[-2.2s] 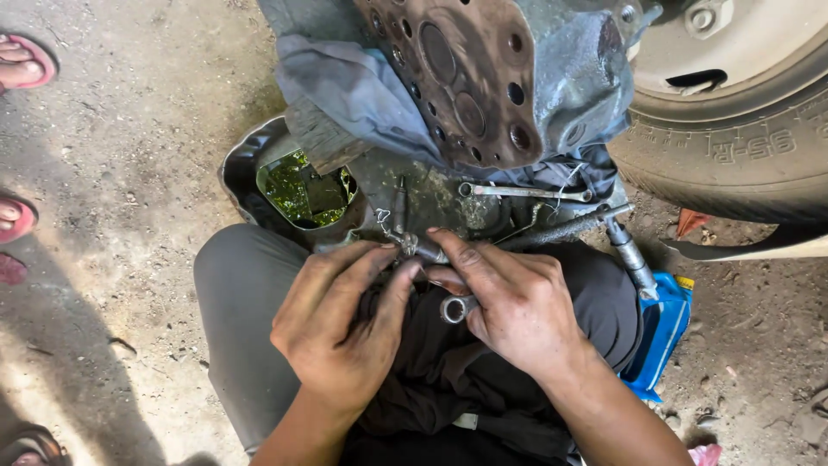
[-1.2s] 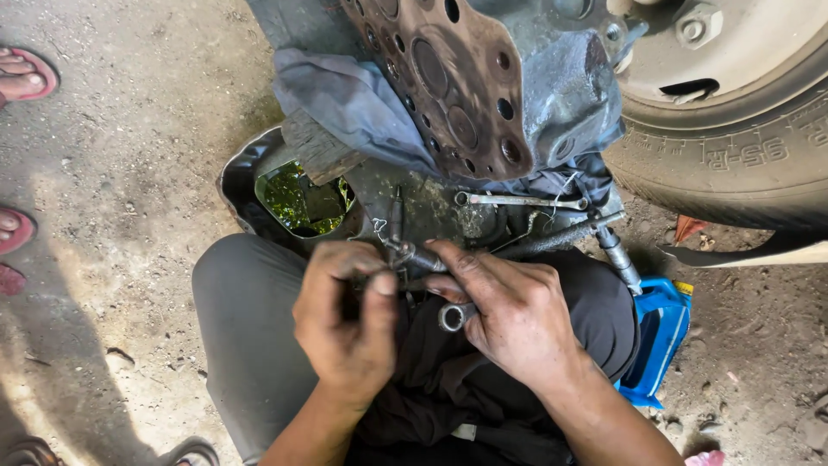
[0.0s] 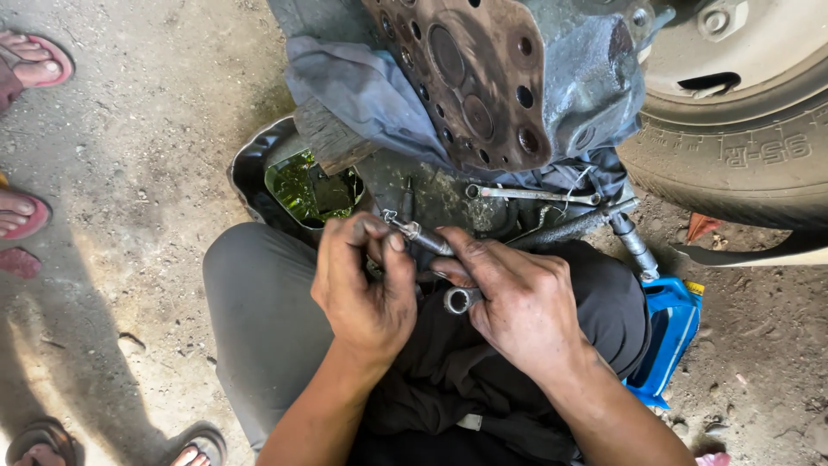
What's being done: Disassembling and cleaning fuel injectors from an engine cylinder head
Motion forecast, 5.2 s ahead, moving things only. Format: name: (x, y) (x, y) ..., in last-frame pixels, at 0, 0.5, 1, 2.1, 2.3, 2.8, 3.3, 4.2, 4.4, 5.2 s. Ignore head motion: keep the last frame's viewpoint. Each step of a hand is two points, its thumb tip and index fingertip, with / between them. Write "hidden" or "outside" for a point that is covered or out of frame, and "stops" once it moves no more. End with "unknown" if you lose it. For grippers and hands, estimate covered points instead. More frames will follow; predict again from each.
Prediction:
dark metal fuel injector: (430, 241) (441, 244) (437, 244) (440, 244) (438, 244) (444, 230) (435, 239) (426, 248) (420, 255) (427, 264)
large silver ring wrench: (459, 300) (470, 304) (467, 305) (468, 306) (467, 303) (468, 284) (462, 291) (457, 295) (455, 301) (459, 312)
left hand: (394, 235)/(384, 227) (409, 259)/(382, 209) (374, 234)/(333, 195) (420, 256)/(402, 240) (408, 257)/(407, 246) (340, 261)/(323, 230) (403, 236)/(412, 220) (324, 232)/(350, 249) (306, 198)/(337, 206) (403, 271)/(401, 240)
right hand: (479, 288)/(445, 231) (474, 282)/(451, 231) (458, 275)/(449, 232) (467, 279)/(451, 231) (477, 287)/(450, 232) (491, 274)/(456, 220) (455, 266)/(449, 223) (468, 278)/(439, 229) (465, 287)/(433, 235) (474, 298)/(440, 244)

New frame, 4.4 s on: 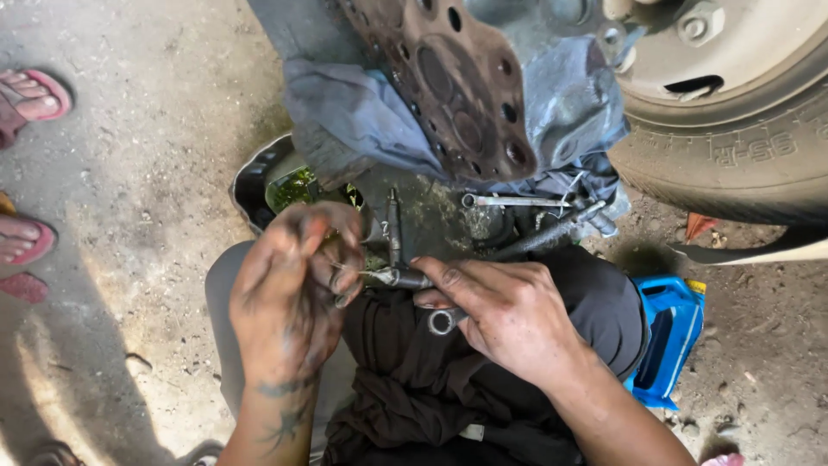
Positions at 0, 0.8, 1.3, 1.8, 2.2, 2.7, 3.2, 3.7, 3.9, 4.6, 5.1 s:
dark metal fuel injector: (409, 278) (415, 287) (416, 284) (417, 288) (426, 266) (425, 271) (420, 281) (405, 291) (406, 292) (445, 254) (437, 259)
large silver ring wrench: (444, 322) (449, 333) (451, 330) (451, 332) (461, 318) (462, 325) (454, 328) (438, 331) (438, 334) (479, 315) (470, 317)
left hand: (293, 233)/(322, 239) (392, 295)/(388, 266) (400, 301)/(383, 251) (391, 279)/(386, 274) (367, 322)/(393, 305) (398, 284)/(387, 273) (406, 283)/(395, 264) (367, 301)/(379, 271) (376, 297)/(376, 270) (420, 337)/(403, 326) (414, 279)/(400, 261)
right hand: (454, 308)/(420, 259) (463, 318)/(427, 268) (460, 314)/(429, 267) (463, 318)/(427, 269) (476, 307)/(434, 253) (476, 311)/(434, 255) (465, 317)/(430, 263) (460, 319)/(419, 272) (455, 323)/(418, 272) (493, 291)/(463, 239) (490, 308)/(452, 246)

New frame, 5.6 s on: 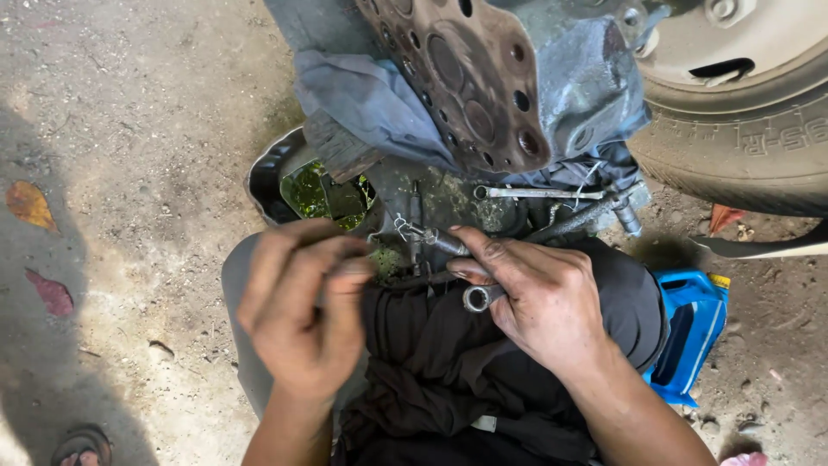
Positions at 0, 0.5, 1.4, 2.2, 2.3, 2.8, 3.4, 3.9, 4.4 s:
dark metal fuel injector: (446, 242) (449, 241) (449, 249) (432, 274) (436, 277) (433, 271) (431, 271) (431, 259) (439, 252)
large silver ring wrench: (479, 299) (479, 295) (488, 304) (475, 324) (478, 324) (469, 320) (463, 314) (458, 310) (464, 305)
left hand: (366, 255)/(363, 244) (415, 244)/(421, 223) (427, 256)/(417, 242) (414, 296)/(401, 255) (402, 294)/(414, 275) (400, 299)/(376, 266) (397, 279)/(402, 265) (399, 245)/(401, 233) (329, 239)/(333, 230)
right hand: (497, 285)/(460, 229) (497, 285)/(462, 228) (498, 287)/(461, 235) (471, 296)/(443, 258) (471, 295)/(443, 258) (485, 302)/(445, 257) (476, 300)/(443, 252) (458, 289)/(448, 244) (465, 280)/(452, 236)

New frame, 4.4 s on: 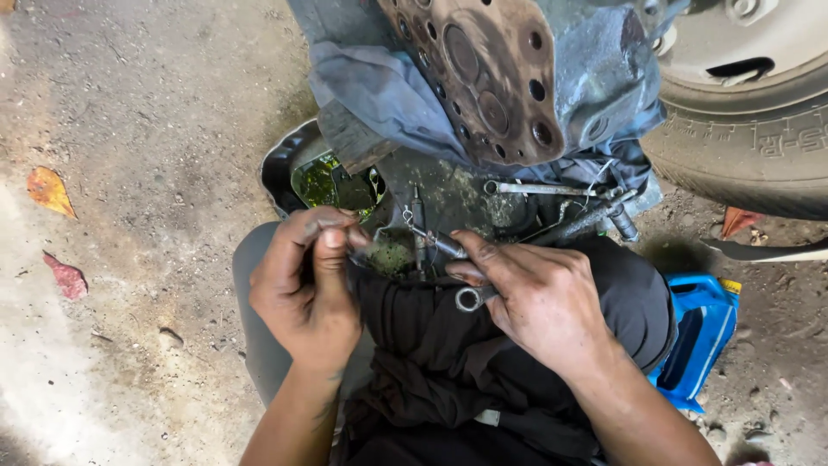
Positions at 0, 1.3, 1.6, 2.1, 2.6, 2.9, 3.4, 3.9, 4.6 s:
dark metal fuel injector: (448, 246) (437, 266) (429, 287) (419, 304) (425, 308) (423, 311) (426, 305) (428, 302) (436, 285)
large silver ring wrench: (471, 299) (466, 317) (465, 338) (463, 352) (463, 353) (462, 354) (465, 349) (464, 346) (472, 330)
left hand: (340, 228)/(345, 220) (278, 230)/(271, 244) (415, 305)/(410, 276) (403, 330)/(351, 312) (333, 322)/(326, 303) (399, 336)/(386, 292) (416, 333)/(401, 325) (407, 331)/(400, 322) (453, 345)/(462, 334)
right hand: (472, 274)/(461, 230) (492, 307)/(448, 248) (475, 318)/(440, 266) (455, 323)/(435, 280) (448, 322)/(433, 280) (446, 327)/(433, 281) (451, 322)/(435, 277) (455, 319)/(435, 275) (475, 304)/(453, 262)

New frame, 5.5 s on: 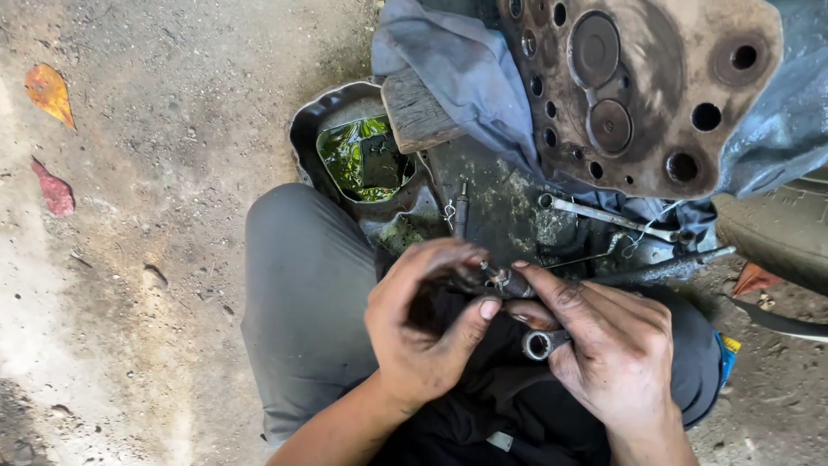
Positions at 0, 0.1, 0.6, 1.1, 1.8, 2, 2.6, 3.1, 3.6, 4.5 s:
dark metal fuel injector: (514, 282) (514, 278) (535, 253) (535, 253) (542, 260) (550, 271) (517, 270) (508, 259) (496, 257) (500, 254)
large silver ring wrench: (540, 344) (540, 344) (571, 341) (578, 337) (566, 332) (603, 350) outside outside outside outside
left hand: (495, 304)/(470, 251) (500, 295)/(516, 259) (521, 271)/(531, 237) (521, 268)/(546, 241) (531, 276)/(547, 247) (546, 287)/(557, 251) (524, 282)/(544, 268) (477, 253)/(530, 219) (479, 248)/(508, 232) (484, 247)/(507, 215)
right hand: (543, 315)/(528, 268) (530, 307)/(538, 270) (533, 279)/(557, 256) (561, 275)/(576, 263) (560, 278)/(566, 270) (576, 285)/(578, 268) (797, 346)/outside (814, 343)/outside (805, 327)/outside (775, 303)/(809, 318)

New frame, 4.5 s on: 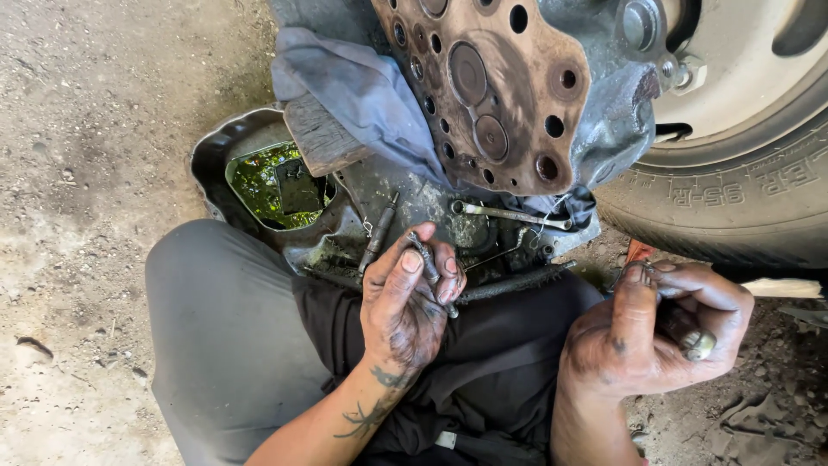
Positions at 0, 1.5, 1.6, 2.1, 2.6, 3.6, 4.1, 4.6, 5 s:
dark metal fuel injector: (428, 267) (614, 267) (613, 264) (558, 306) (491, 272) (528, 285) (514, 297) (580, 288) (545, 258)
large silver ring wrench: (695, 342) (680, 389) (669, 383) (618, 383) (628, 373) (679, 294) (688, 293) (702, 355) (576, 312)
left hand: (413, 262)/(429, 230) (429, 190)/(399, 152) (432, 192)/(419, 162) (551, 330)/(596, 285) (506, 300)/(527, 231) (574, 301)/(562, 264) (583, 316)/(591, 253) (633, 333)/(629, 286) (582, 292)/(586, 253)
right hand: (649, 279)/(673, 289) (618, 318)/(680, 308) (613, 308)/(673, 304) (535, 309)/(558, 273) (539, 307)/(515, 254) (589, 274)/(576, 243) (600, 264)/(596, 223) (632, 288)/(643, 246) (494, 269)/(530, 214)

